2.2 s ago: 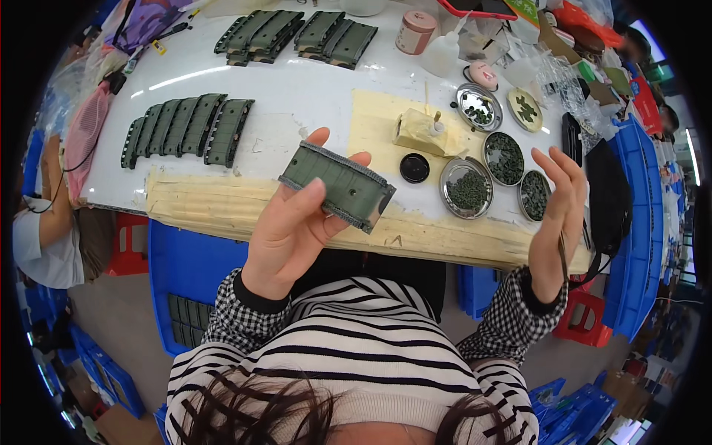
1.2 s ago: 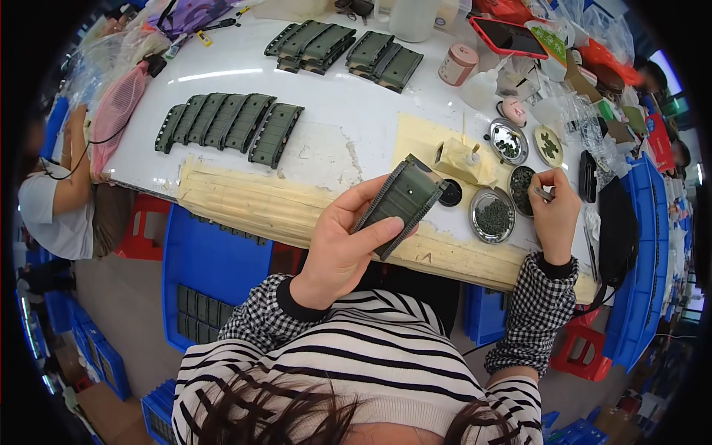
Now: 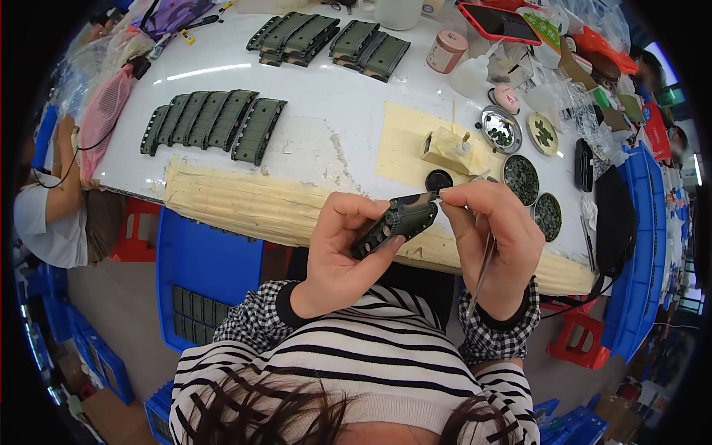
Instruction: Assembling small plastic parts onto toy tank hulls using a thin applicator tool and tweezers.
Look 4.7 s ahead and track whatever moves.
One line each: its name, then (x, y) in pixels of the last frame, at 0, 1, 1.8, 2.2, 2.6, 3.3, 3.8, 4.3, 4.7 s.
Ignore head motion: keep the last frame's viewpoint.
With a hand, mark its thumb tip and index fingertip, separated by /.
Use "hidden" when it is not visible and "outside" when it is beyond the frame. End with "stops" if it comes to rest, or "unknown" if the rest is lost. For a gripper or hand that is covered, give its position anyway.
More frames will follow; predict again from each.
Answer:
metal tweezers: (482, 273) (504, 256) (496, 260) (482, 266) (464, 282) (562, 228) (559, 226) (556, 224) (557, 218)
left hand: (394, 244)/(378, 210) (393, 239)/(387, 186) (395, 243)/(388, 199) (394, 243)/(381, 207) (393, 243)/(377, 210) (400, 235)/(398, 188) (396, 233)/(394, 187) (394, 232)/(393, 191) unknown
right hand: (449, 206)/(455, 193) (450, 211)/(453, 197) (443, 205)/(450, 192) (443, 204)/(447, 186) (441, 211)/(440, 193) (551, 222)/(553, 210) (546, 216)/(550, 211) (553, 222)/(552, 209) (547, 211)/(550, 207)

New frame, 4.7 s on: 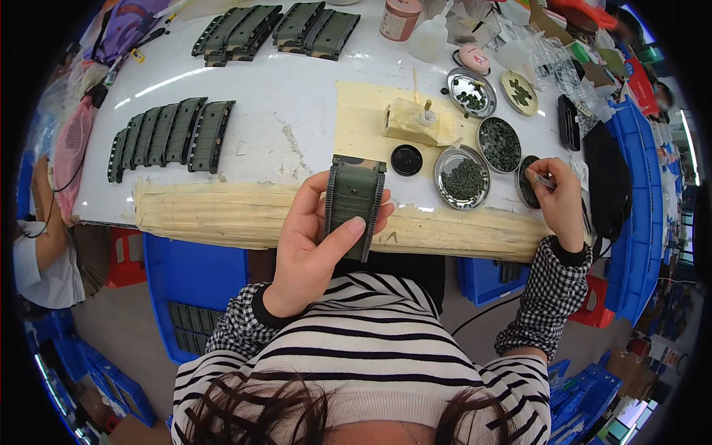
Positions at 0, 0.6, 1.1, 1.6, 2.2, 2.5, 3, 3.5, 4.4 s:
green camouflage toy tank hull: (357, 207) (358, 206) (375, 200) (360, 195) (352, 197) (341, 189) (361, 210) (367, 209) (365, 204)
metal tweezers: (545, 181) (560, 187) (433, 268) (427, 280) (408, 288) (401, 288) (409, 258) (410, 271) (441, 269)
small green plastic wheel part: hidden hidden (400, 209) (380, 209) (364, 206) (366, 209) (374, 171) hidden hidden
right hand: (533, 174)/(536, 170) (556, 183)/(558, 175) (400, 211)/(415, 199) (390, 221)/(387, 199) (379, 220)/(373, 200) (382, 216)/(381, 204) (390, 185)/(393, 165) (394, 202)/(390, 174) (394, 213)/(408, 173)

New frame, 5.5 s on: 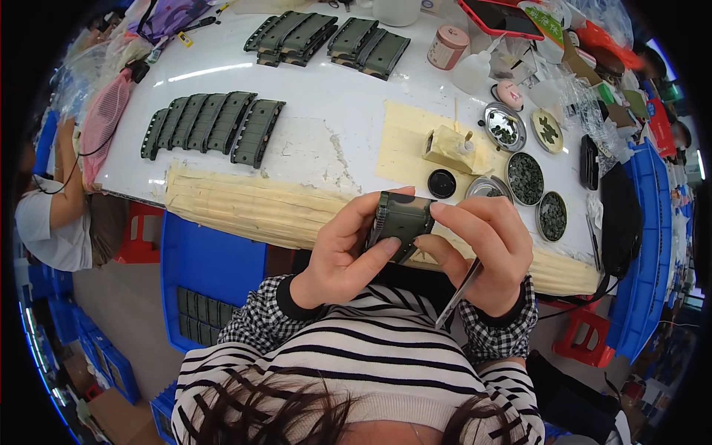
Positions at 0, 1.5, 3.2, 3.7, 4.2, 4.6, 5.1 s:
green camouflage toy tank hull: (400, 224) (405, 230) hidden (399, 206) (395, 215) (395, 215) (409, 204)
metal tweezers: (458, 294) (431, 321) (543, 224) (500, 179) (531, 238) (527, 232) (526, 182)
thin needle applicator with wooden handle: (468, 136) (468, 136) (461, 180) (477, 144) (460, 190) (456, 186) (488, 141)
left hand: (391, 246)/(399, 191) (386, 229)/(424, 211) unknown
right hand: (422, 242)/(438, 209) (414, 260)/(409, 224) (484, 174)/(472, 169) (489, 142)/(492, 138) (481, 181)/(471, 174) (472, 176)/(464, 171) (507, 140)/(504, 138)

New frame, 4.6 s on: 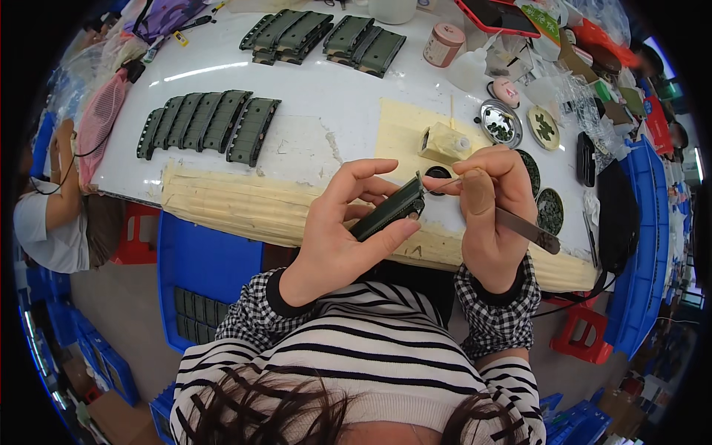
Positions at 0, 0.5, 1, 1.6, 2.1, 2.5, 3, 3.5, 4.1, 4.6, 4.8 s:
green camouflage toy tank hull: (390, 211) (405, 201) (376, 201) (253, 119) (250, 128) stops
green camouflage toy tank hull: (256, 31) (256, 31) (256, 31) (256, 31) (256, 31) (256, 33) (244, 29) (249, 119) (368, 211) (382, 209) (403, 216)
metal tweezers: (524, 228) (523, 178) (504, 188) (523, 235) (526, 239) (525, 251) (521, 258) (530, 246) (516, 215) (527, 228) (498, 254)
thin needle applicator with wooden handle: (452, 182) (484, 137) (466, 132) stops
tiny dark green plastic fitting: hidden hidden hidden hidden hidden hidden hidden hidden hidden (473, 196) (440, 203)
left hand: (412, 227)/(390, 164) (388, 215)/(401, 168) (338, 172)/(391, 166) (266, 121)/(238, 101) (273, 95)/(251, 70) (255, 28)/(248, 18) (226, 28)/(226, 21) (242, 113)/(258, 86) (385, 223)/(397, 187) (395, 212)/(389, 160) (411, 206)/(420, 207)
right hand: (468, 172)/(459, 167) (503, 136)/(500, 134) (485, 147)/(497, 124) (495, 190)/(501, 176) (499, 196)/(502, 186) (500, 207)/(502, 197) (499, 211)/(502, 202) (551, 229)/(503, 221) (490, 200)/(488, 198) (489, 207)/(490, 200) (451, 239)/(463, 212)

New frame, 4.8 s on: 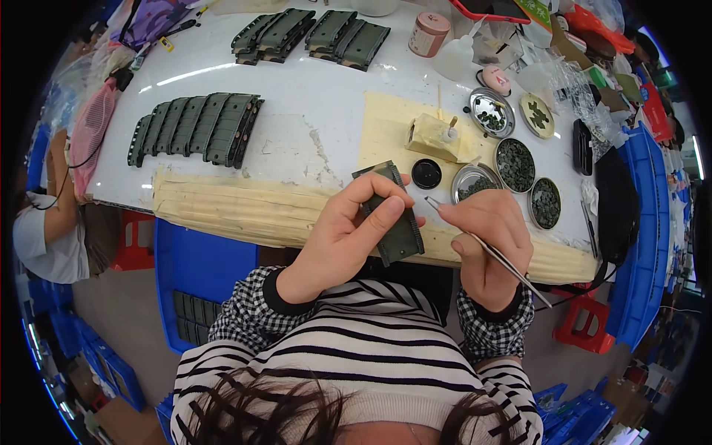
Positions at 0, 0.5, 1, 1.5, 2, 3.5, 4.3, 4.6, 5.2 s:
green camouflage toy tank hull: (388, 212) (399, 214) (400, 215) (396, 214) (383, 203) (367, 202) (374, 196) (352, 191) (352, 200)
metal tweezers: (489, 249) (492, 229) (485, 230) (477, 231) (508, 202) (515, 240) (480, 215) (498, 238) (475, 259)
tiny dark green plastic fitting: (426, 198) (413, 198) (402, 195) (398, 195) (442, 170) (436, 201) (407, 201) (420, 201) (402, 217)
left hand: (396, 202)/(407, 203) (389, 190)/(406, 204) (385, 189)/(407, 202) (384, 191)/(403, 200) (375, 195)/(358, 137) (342, 177)/(382, 163) (372, 212)/(394, 165) (360, 193)/(366, 157) (366, 190)/(363, 170)
right hand: (439, 235)/(450, 206) (454, 219)/(440, 199) (448, 212)/(431, 197) (441, 214)/(426, 198) (484, 184)/(461, 176) (517, 231)/(463, 213) (512, 212)/(446, 202) (498, 232)/(446, 215) (444, 248)/(425, 228)

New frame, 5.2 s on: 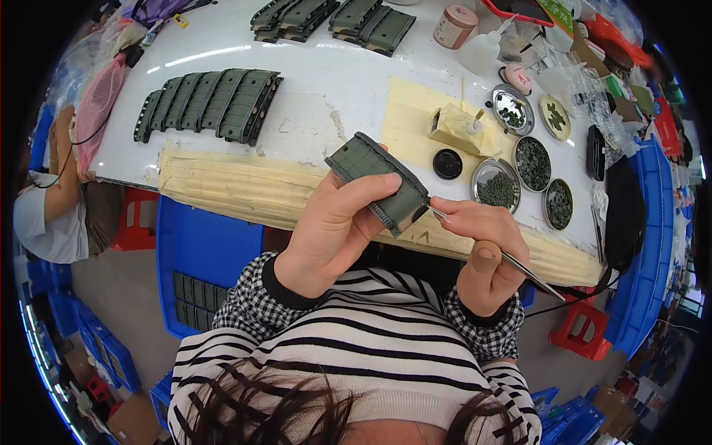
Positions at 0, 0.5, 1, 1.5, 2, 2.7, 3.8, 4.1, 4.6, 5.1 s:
metal tweezers: (498, 253) (495, 250) (486, 254) (478, 263) (475, 268) (472, 272) (505, 271) (500, 305) (465, 293) (468, 283)
tiny dark green plastic fitting: (427, 205) (424, 202) (422, 202) (418, 204) (417, 205) (412, 208) hidden hidden hidden hidden
left hand: (390, 175)/(386, 155) (389, 178)/(386, 150) (388, 176)/(385, 152) (381, 174)/(383, 150) (379, 173)/(384, 150) (377, 176)/(380, 153) (373, 184)/(386, 154) (383, 172)/(401, 144) (393, 169)/(406, 142) (391, 170)/(404, 145)
right hand: (468, 239)/(449, 218) (460, 233)/(446, 215) (446, 232)/(439, 214) (437, 243)/(435, 219) (431, 252)/(433, 220) (427, 260)/(425, 229) (458, 261)/(459, 232) (447, 302)/(462, 253) (414, 282)/(426, 239) (422, 273)/(425, 236)

